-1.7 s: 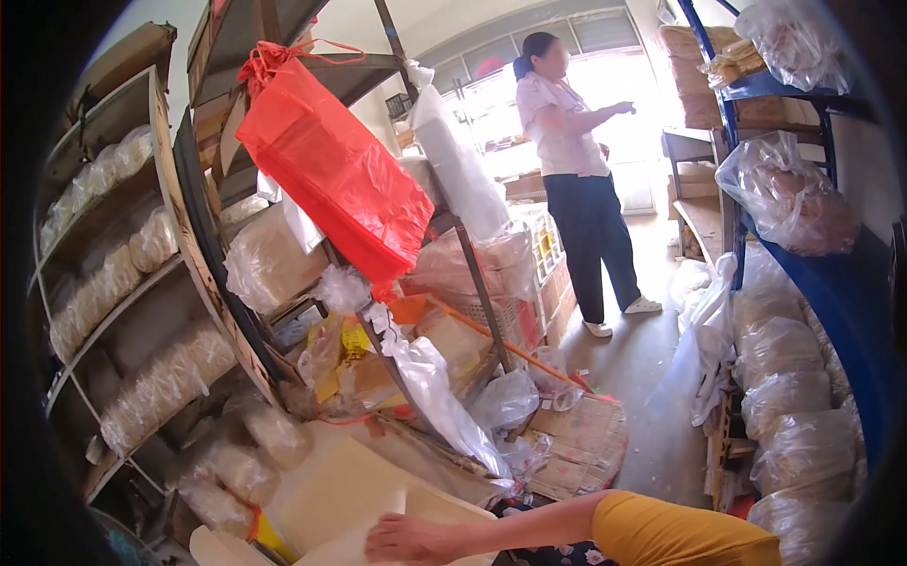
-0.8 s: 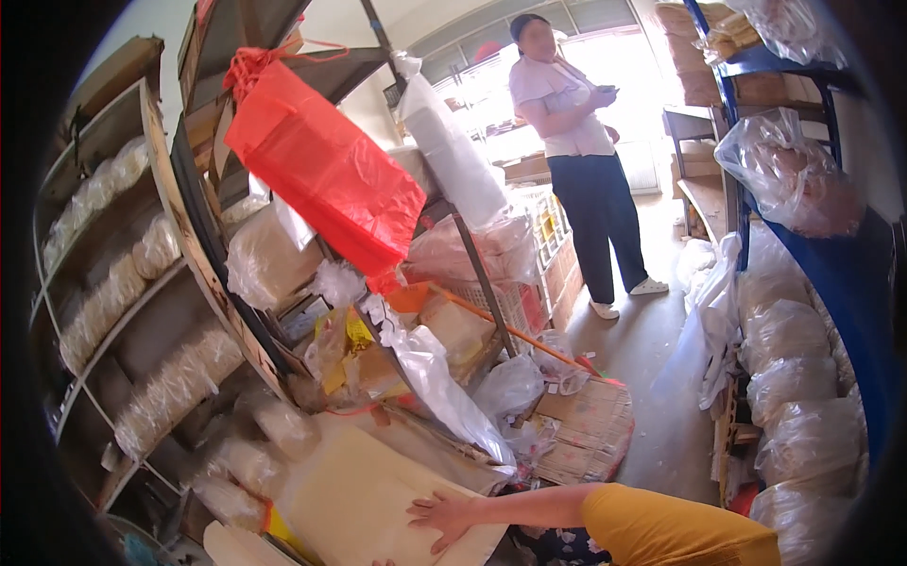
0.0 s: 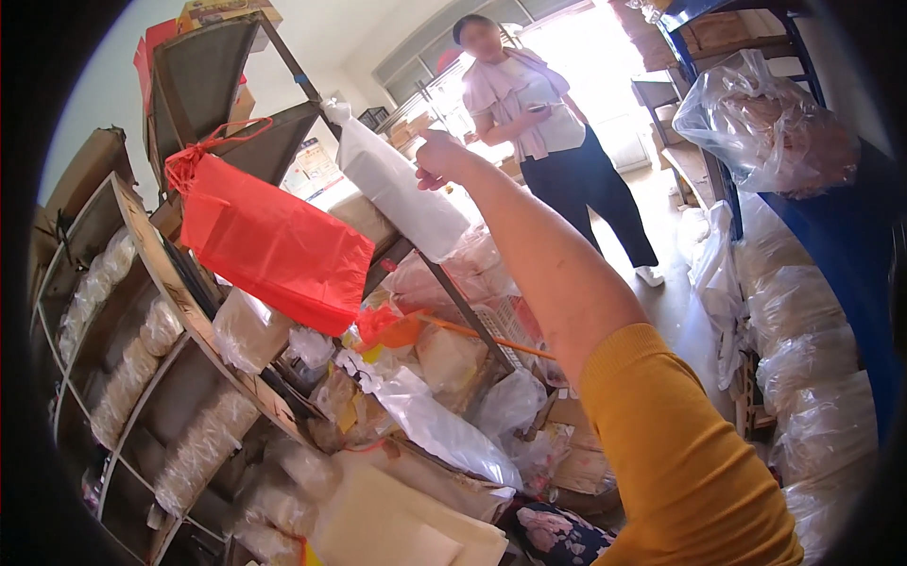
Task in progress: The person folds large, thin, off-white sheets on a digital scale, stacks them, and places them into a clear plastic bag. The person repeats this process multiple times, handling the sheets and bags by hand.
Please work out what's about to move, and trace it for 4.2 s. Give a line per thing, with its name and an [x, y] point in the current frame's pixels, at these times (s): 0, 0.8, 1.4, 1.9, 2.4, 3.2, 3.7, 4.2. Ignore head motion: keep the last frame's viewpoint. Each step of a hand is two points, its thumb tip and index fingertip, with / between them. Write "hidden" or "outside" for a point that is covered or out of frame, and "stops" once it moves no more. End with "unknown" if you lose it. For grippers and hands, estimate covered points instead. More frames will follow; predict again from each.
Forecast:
large off-white sheet: [397, 524] [405, 537] [394, 542] [401, 554] outside outside hidden hidden
right hand: [418, 161]/[414, 152] [474, 562]/[463, 560] [446, 534]/[450, 515] [446, 556]/[432, 539] stops

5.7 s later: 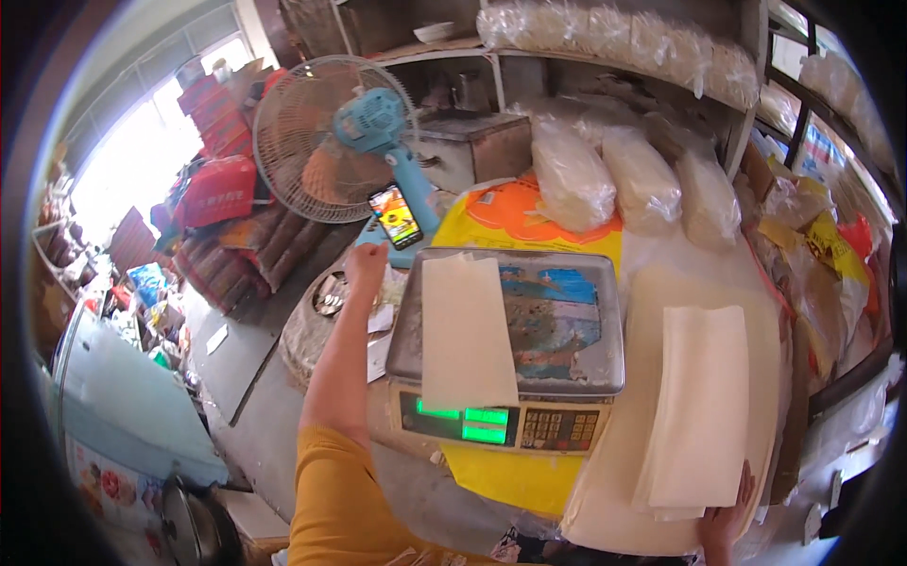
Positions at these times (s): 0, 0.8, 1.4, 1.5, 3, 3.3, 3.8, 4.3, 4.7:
thick stack of folded off-white sheets: [701, 408] [701, 408] [701, 408] [701, 408] [694, 411] [705, 411] [756, 421] [723, 442] [793, 428]
thin stack of folded off-white sheets: [466, 333] [466, 333] [482, 331] [480, 332] [701, 381] hidden hidden hidden hidden
left hand: [386, 246]/[380, 259] [375, 213]/[359, 229] [445, 331]/[409, 293] [454, 338]/[418, 299] [633, 412]/[641, 418] [648, 400]/[656, 412] [718, 456]/[721, 426] [683, 405]/[677, 414] [746, 422]/[744, 373]
right hand: [716, 493]/[736, 464] [709, 505]/[737, 486] [761, 463]/[758, 447] [773, 449]/[766, 436] [717, 400]/[754, 361] [730, 424]/[723, 393] [763, 445]/[751, 418] [767, 437]/[747, 425] [798, 447]/[798, 419]

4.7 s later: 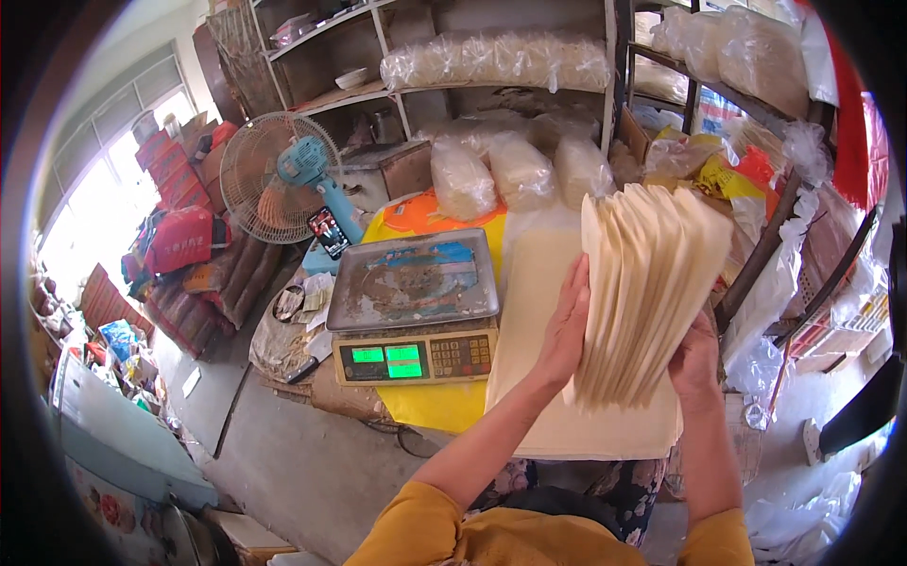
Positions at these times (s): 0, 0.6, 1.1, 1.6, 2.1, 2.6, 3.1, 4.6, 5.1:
thick stack of folded off-white sheets: [641, 294] [638, 305] [609, 332] [613, 312] [609, 312] [606, 328] [611, 329] stops
clear plastic bag: hidden hidden hidden hidden hidden hidden hidden [668, 441] [640, 453]
left hand: [581, 294]/[582, 268] [592, 294]/[600, 282] [599, 347]/[590, 335] [560, 339]/[561, 339] [624, 316]/[617, 285] [619, 319]/[613, 287] [620, 319]/[615, 288] [629, 459]/[629, 457] [601, 471]/[602, 465]
right hand: [673, 320]/[662, 297] [668, 317]/[654, 299] [657, 355]/[635, 333] [576, 338]/[591, 308] [575, 376]/[593, 338] [622, 415]/[603, 377] [776, 403]/[766, 393] [745, 406]/[736, 398] [668, 442]/[662, 432]

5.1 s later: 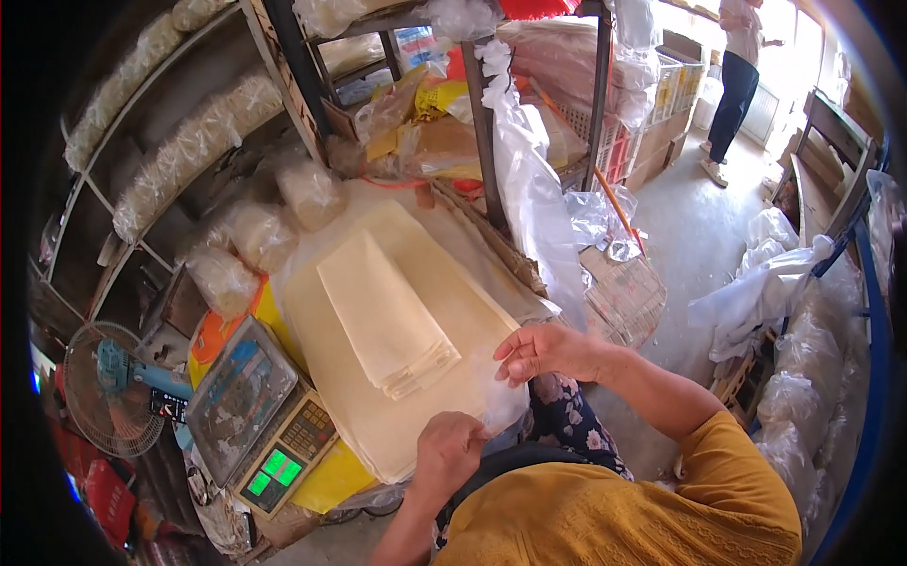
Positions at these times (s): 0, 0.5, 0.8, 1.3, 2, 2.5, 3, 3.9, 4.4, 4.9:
thick stack of folded off-white sheets: [385, 314] [385, 314] [385, 314] [385, 314] [385, 314] [385, 314] [385, 314] [385, 314] [385, 314] [415, 351]
clear plastic bag: [499, 396] [500, 404] [494, 419] [496, 428] [497, 420] [547, 401] [562, 410] [494, 444] [446, 330] [503, 375]
left hand: [483, 433]/[477, 430] [474, 423]/[455, 414] [471, 417]/[484, 429] [485, 434]/[491, 438] [429, 435]/[432, 429] [470, 430]/[470, 411] [494, 411]/[495, 402] [370, 456]/[381, 457] [397, 384]/[399, 383] [461, 425]/[465, 418]
right hand: [510, 371]/[501, 364] [491, 381]/[482, 364] [484, 425]/[471, 406] [494, 427]/[491, 413] [552, 388]/[562, 379] [626, 336]/[600, 323] unknown

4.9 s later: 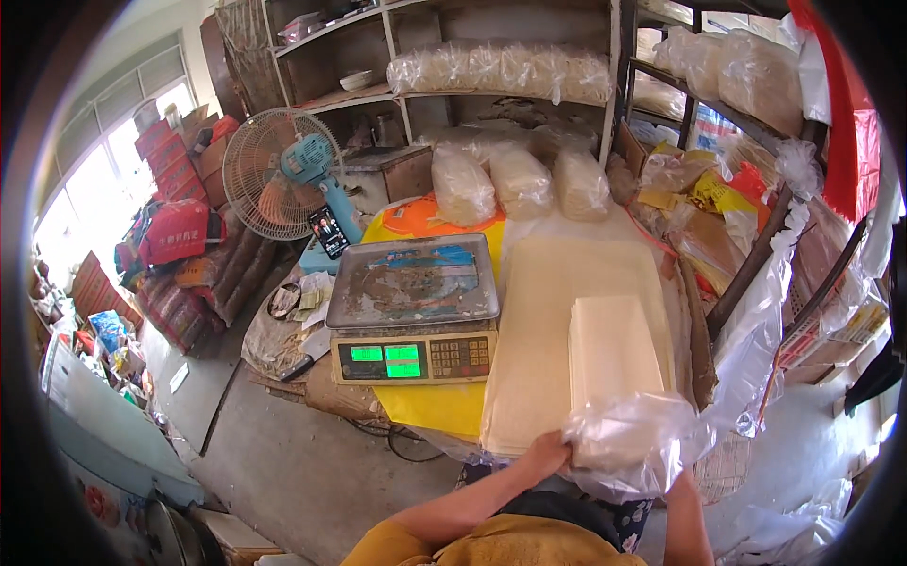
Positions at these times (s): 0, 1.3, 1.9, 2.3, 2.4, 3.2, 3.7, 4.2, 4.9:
thick stack of folded off-white sheets: [618, 375] [630, 304] [648, 330] [637, 354] [631, 315] [577, 291] [578, 300] [580, 309] [584, 324]
clear plastic bag: [631, 441] [633, 292] [648, 328] [642, 348] [638, 308] [579, 309] [578, 307] [580, 319] [584, 324]
left hand: [568, 452]/[574, 450] [565, 328]/[556, 329] [563, 344]/[559, 342] [638, 240]/[635, 231] [654, 222]/[656, 214] [578, 420]/[584, 410] [590, 427]/[595, 420] [591, 425]/[590, 432] [535, 396]/[533, 393]
right hand: [642, 438]/[642, 420] [660, 344]/[654, 329] [633, 351]/[631, 342] [688, 320]/[691, 307] [695, 314]/[697, 301] [611, 451]/[605, 430] [598, 410]/[589, 401] [608, 416]/[616, 414] [647, 413]/[652, 417]

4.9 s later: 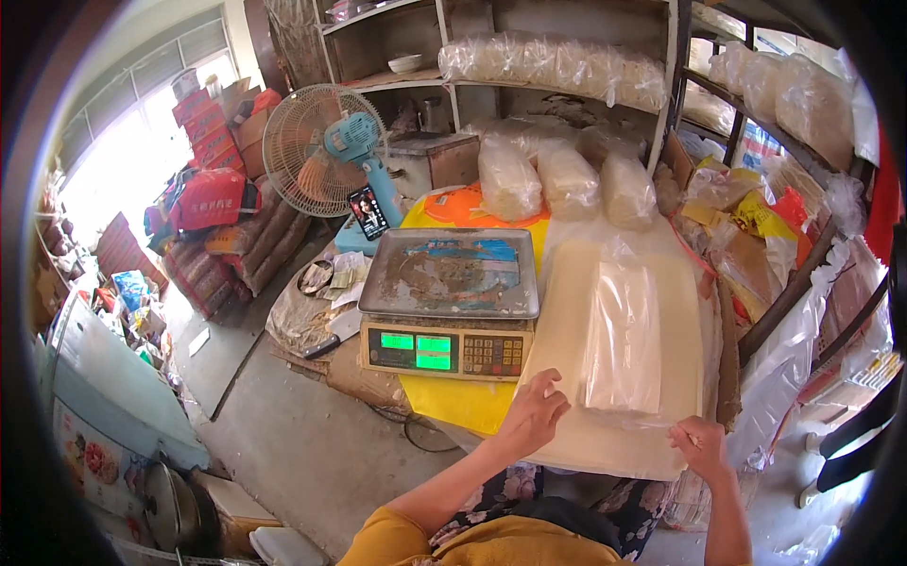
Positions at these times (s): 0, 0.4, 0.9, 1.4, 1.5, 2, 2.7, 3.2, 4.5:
clear plastic bag: hidden hidden hidden hidden hidden hidden [635, 445] [614, 454] [618, 459]
left hand: [564, 404]/[562, 401] [617, 446]/[616, 437] [617, 424]/[610, 421] [605, 436]/[613, 428] [595, 428]/[604, 422] [582, 417]/[587, 407] [591, 449]/[593, 443] [580, 472]/[583, 468] [564, 428]/[569, 439]
right hand: [671, 434]/[675, 439] [621, 443]/[617, 432] [625, 434]/[632, 418] [621, 442]/[624, 427] [629, 447]/[626, 424] [786, 395]/[792, 395] [687, 482]/[682, 479] [647, 441]/[648, 435] [668, 459]/[675, 456]

